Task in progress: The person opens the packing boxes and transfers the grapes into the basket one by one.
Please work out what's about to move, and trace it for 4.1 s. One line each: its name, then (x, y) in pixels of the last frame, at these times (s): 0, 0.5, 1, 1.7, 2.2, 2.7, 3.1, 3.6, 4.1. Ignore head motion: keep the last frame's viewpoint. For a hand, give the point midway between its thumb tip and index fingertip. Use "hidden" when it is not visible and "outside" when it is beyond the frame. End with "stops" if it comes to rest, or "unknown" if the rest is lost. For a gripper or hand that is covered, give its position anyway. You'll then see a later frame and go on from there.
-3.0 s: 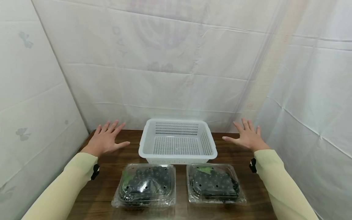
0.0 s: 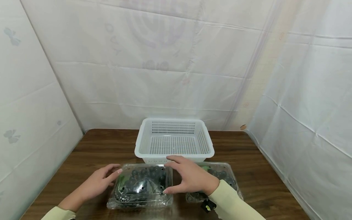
left hand: (116, 169) (114, 172) (113, 176) (112, 179) stops
right hand: (159, 179) (148, 188) (142, 193) (139, 195) (137, 195) (134, 195) (134, 196) (132, 196) (128, 194)

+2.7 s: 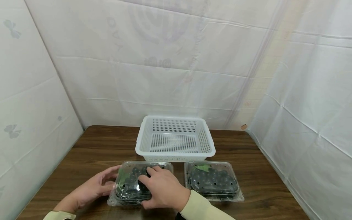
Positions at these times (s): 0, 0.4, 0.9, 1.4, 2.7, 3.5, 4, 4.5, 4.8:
right hand: (134, 193) (135, 193) (132, 193) (128, 192) (125, 190) (113, 192) (112, 185) (113, 186) (116, 190)

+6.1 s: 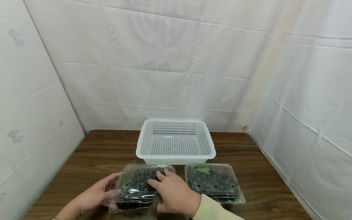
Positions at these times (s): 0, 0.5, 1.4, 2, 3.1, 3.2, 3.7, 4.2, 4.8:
clear plastic clamshell box: (142, 187) (141, 187) (139, 188) (130, 186) (122, 177) (121, 176) (117, 174) stops
bunch of dark grapes: (140, 188) (140, 188) (137, 195) (129, 190) (113, 183) (112, 183) (108, 178) stops
left hand: (117, 182) (116, 183) (111, 182) (104, 178) (97, 165) (96, 164) (98, 156) (93, 154) (81, 179)
right hand: (147, 194) (149, 190) (148, 179) (145, 166) (138, 156) (138, 155) (136, 154) stops

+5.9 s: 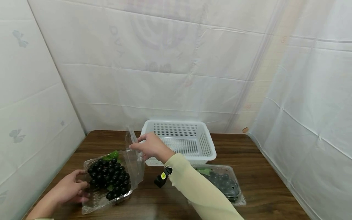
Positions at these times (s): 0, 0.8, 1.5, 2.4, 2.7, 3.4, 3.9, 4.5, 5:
clear plastic clamshell box: (115, 174) (110, 178) (110, 182) (112, 189) (117, 190) (122, 192) stops
bunch of dark grapes: (109, 177) (104, 179) (100, 182) (102, 187) (104, 189) (107, 190) (108, 190) stops
left hand: (81, 179) (75, 175) (76, 172) (78, 178) (81, 180) (84, 181) (84, 180) (85, 177) (86, 177)
right hand: (127, 147) (129, 154) (128, 165) (138, 180) (144, 184) (157, 191) (161, 194) (163, 194) (146, 188)

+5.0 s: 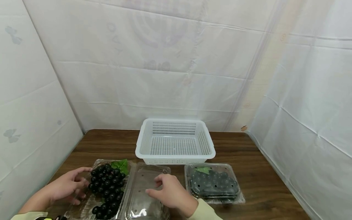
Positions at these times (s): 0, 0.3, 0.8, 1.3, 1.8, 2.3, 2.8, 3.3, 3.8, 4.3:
clear plastic clamshell box: (124, 191) (124, 191) (125, 191) (126, 191) (132, 191) (137, 190) stops
bunch of dark grapes: (108, 188) (108, 188) (108, 188) (111, 187) (118, 187) (124, 187) stops
left hand: (85, 177) (84, 177) (86, 177) (87, 177) (94, 177) (101, 177) stops
right hand: (145, 187) (130, 184) (124, 191) (125, 193) (132, 192) (138, 192) (140, 188) (121, 176) (117, 177) (115, 178)

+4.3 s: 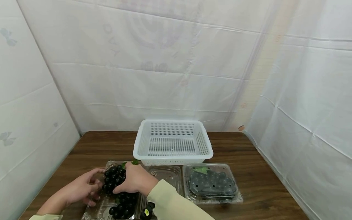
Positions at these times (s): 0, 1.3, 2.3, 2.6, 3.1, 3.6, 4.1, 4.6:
bunch of dark grapes: (121, 188) (121, 189) (121, 187) (122, 185) (125, 175) (128, 169) (131, 158) (139, 147)
right hand: (113, 179) (110, 184) (114, 178) (114, 174) (120, 163) (123, 156) (127, 145) (136, 134)

